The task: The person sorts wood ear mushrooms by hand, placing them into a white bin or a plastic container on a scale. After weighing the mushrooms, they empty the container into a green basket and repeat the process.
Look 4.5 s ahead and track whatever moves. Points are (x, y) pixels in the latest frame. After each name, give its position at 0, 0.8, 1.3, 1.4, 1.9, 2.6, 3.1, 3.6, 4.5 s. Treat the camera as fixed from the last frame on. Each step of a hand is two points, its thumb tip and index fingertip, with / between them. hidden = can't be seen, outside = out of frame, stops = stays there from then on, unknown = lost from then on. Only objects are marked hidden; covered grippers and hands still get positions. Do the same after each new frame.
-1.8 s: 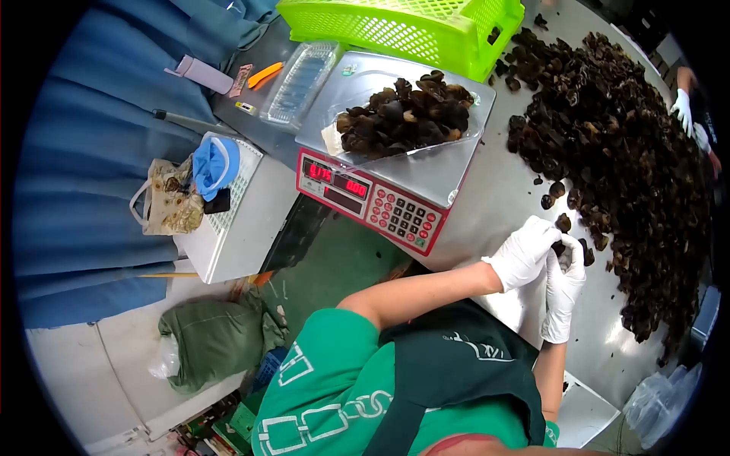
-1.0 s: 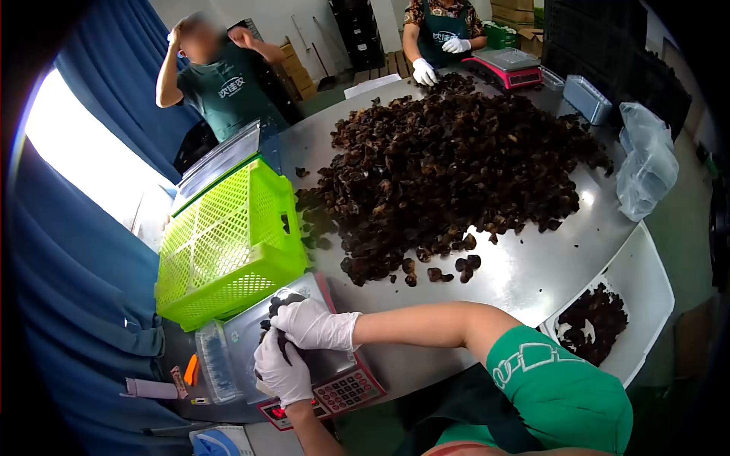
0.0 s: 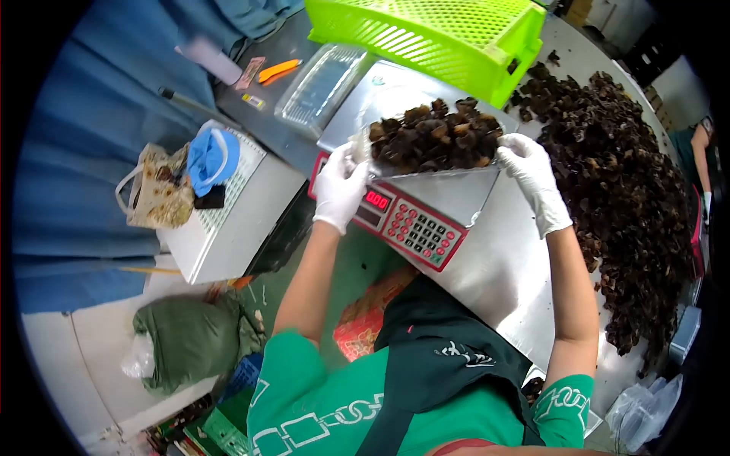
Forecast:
clear plastic tray filled with mushrooms: (433, 142) (449, 17) outside stops
empty clear plastic tray: (323, 88) (323, 88) (330, 75) (326, 78) (349, 61) (399, 120) stops
left hand: (366, 163)/(355, 146) (380, 11)/(379, 10) (344, 81)/(336, 86) (341, 81)/(335, 85) (332, 66)/(332, 69) (527, 222)/(540, 201) (543, 216)/(550, 206) (537, 248)/(550, 231) (544, 309)/(557, 271)
right hand: (498, 151)/(499, 148) (502, 31)/(499, 36) (508, 38)/(498, 33) (532, 76)/(521, 67) (544, 292)/(545, 281) (540, 259)/(548, 241) (572, 223)/(575, 220) (559, 284)/(564, 275) (568, 371)/(576, 364)

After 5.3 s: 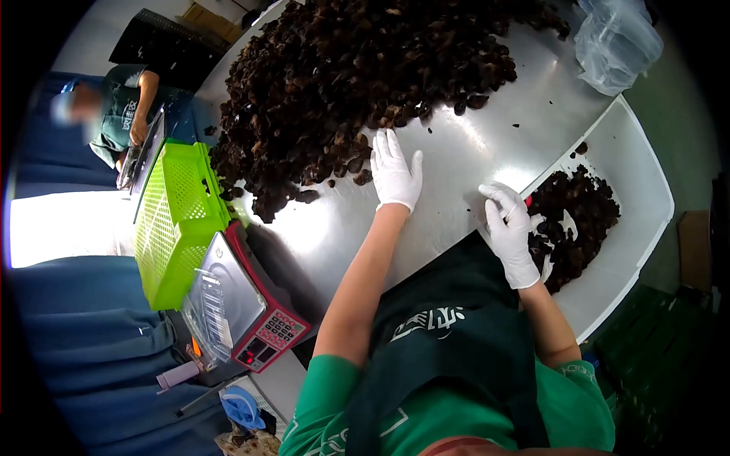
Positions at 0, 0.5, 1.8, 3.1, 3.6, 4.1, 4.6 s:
left hand: (419, 153)/(386, 130) (501, 184)/(500, 153) (538, 293)/(562, 259) (436, 200)/(430, 175) (436, 199)/(430, 175) unknown
right hand: (488, 204)/(482, 190) (536, 180)/(532, 168) (579, 163)/(588, 151) (526, 373)/(476, 411) (505, 375)/(451, 402) (513, 359)/(453, 396) (510, 349)/(442, 392)

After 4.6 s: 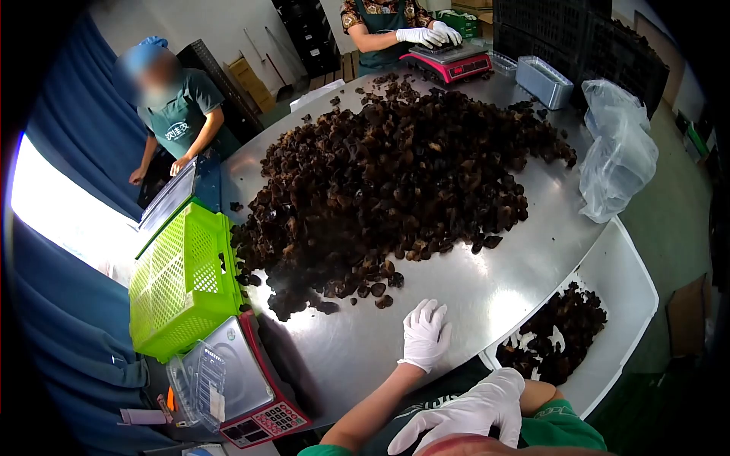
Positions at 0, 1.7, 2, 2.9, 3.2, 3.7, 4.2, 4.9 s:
large heap of wood ear mushrooms: (390, 185) (390, 185) (390, 185) (390, 185) (390, 185) (390, 185) (368, 203) (367, 202)
right hand: (515, 441)/outside outside (519, 437)/outside (497, 449)/outside (433, 383)/(397, 387) (364, 149)/(361, 144) (323, 161)/(332, 142) (362, 288)/(361, 270)

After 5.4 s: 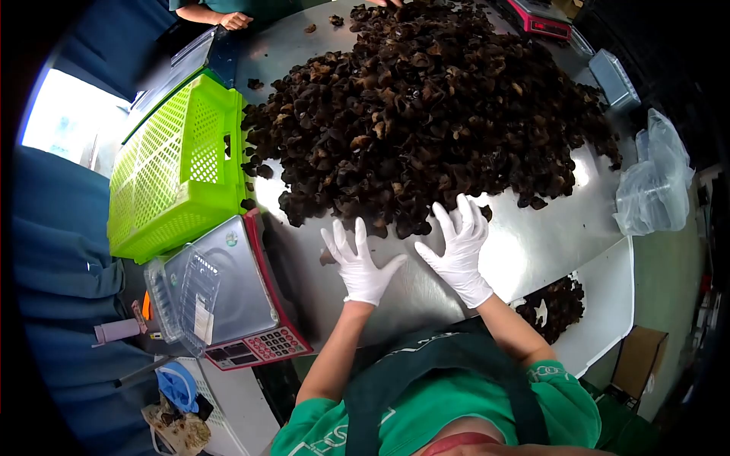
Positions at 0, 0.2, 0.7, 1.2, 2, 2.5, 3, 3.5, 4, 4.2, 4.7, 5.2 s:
brown and tan wood ear mushroom: hidden hidden hidden hidden hidden hidden (368, 275) (400, 276) (408, 266) (399, 270) stops
left hand: (401, 256)/(363, 219) (405, 223)/(371, 177) (407, 194)/(379, 150) (410, 262)/(397, 222) (395, 273)/(405, 257) (385, 283)/(386, 262) (373, 296)/(343, 271) (393, 286)/(394, 271) (399, 274)/(399, 256) (370, 253)/(370, 242) (363, 264)/(363, 259) (372, 280)/(366, 256)
right hand: (417, 244)/(436, 206) (409, 218)/(433, 178) (411, 188)/(423, 153) (417, 248)/(423, 218) (422, 259)/(430, 232) (426, 259)/(432, 235) (429, 257)/(432, 235) (441, 268)/(446, 249) (432, 232)/(430, 211) (403, 217)/(405, 189) (452, 243)/(457, 218) (497, 282)/(506, 260)

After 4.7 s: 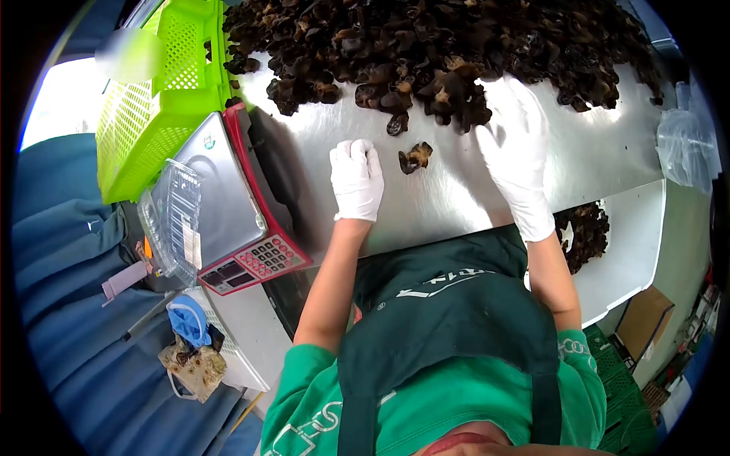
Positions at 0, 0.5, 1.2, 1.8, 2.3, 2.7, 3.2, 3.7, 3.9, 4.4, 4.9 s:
brown and tan wood ear mushroom: (415, 157) (415, 157) (415, 157) (417, 164) (418, 168) (408, 178) (416, 188) stops
left hand: (370, 153)/(370, 147) (382, 173)/(374, 144) (528, 291)/(551, 257) (453, 138)/(441, 98) (419, 199)/(420, 167) (417, 184)/(408, 148) (415, 120)/(411, 86) (411, 116)/(412, 98) (390, 133)/(389, 116) (466, 111)/(479, 92) (491, 99)/(505, 83)
right hand: (483, 127)/(490, 94) (536, 186)/(549, 160) (574, 227)/(586, 204) (474, 117)/(479, 83) (440, 198)/(441, 169) (445, 184)/(451, 157) (455, 96)/(453, 76) (454, 101)/(456, 86) (485, 117)/(490, 117) (476, 113)/(484, 99) (517, 121)/(523, 111)

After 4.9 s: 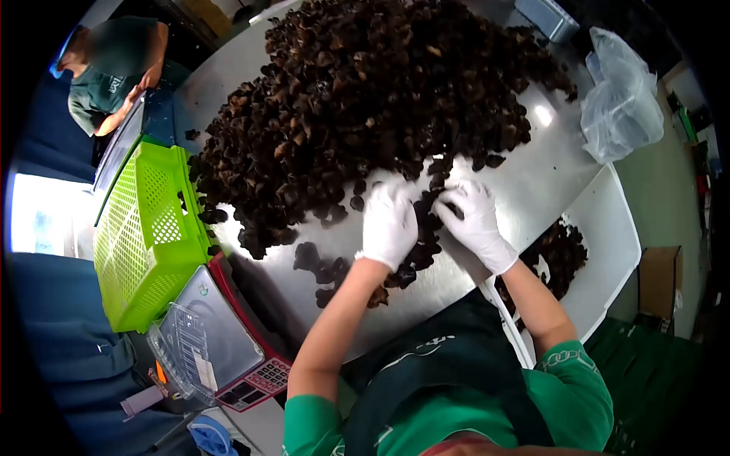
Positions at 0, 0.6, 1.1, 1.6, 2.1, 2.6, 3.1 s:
left hand: (407, 204)/(414, 185) (428, 188)/(424, 161) (443, 214)/(438, 184) (461, 176)/(456, 150) (483, 177)/(484, 156) (480, 207)/(476, 177) (459, 280)/(462, 250)
right hand: (438, 209)/(441, 197) (427, 143)/(421, 131) (466, 165)/(465, 158) (474, 187)/(476, 169) (490, 169)/(488, 151) (482, 178)/(481, 160) (460, 231)/(464, 206)

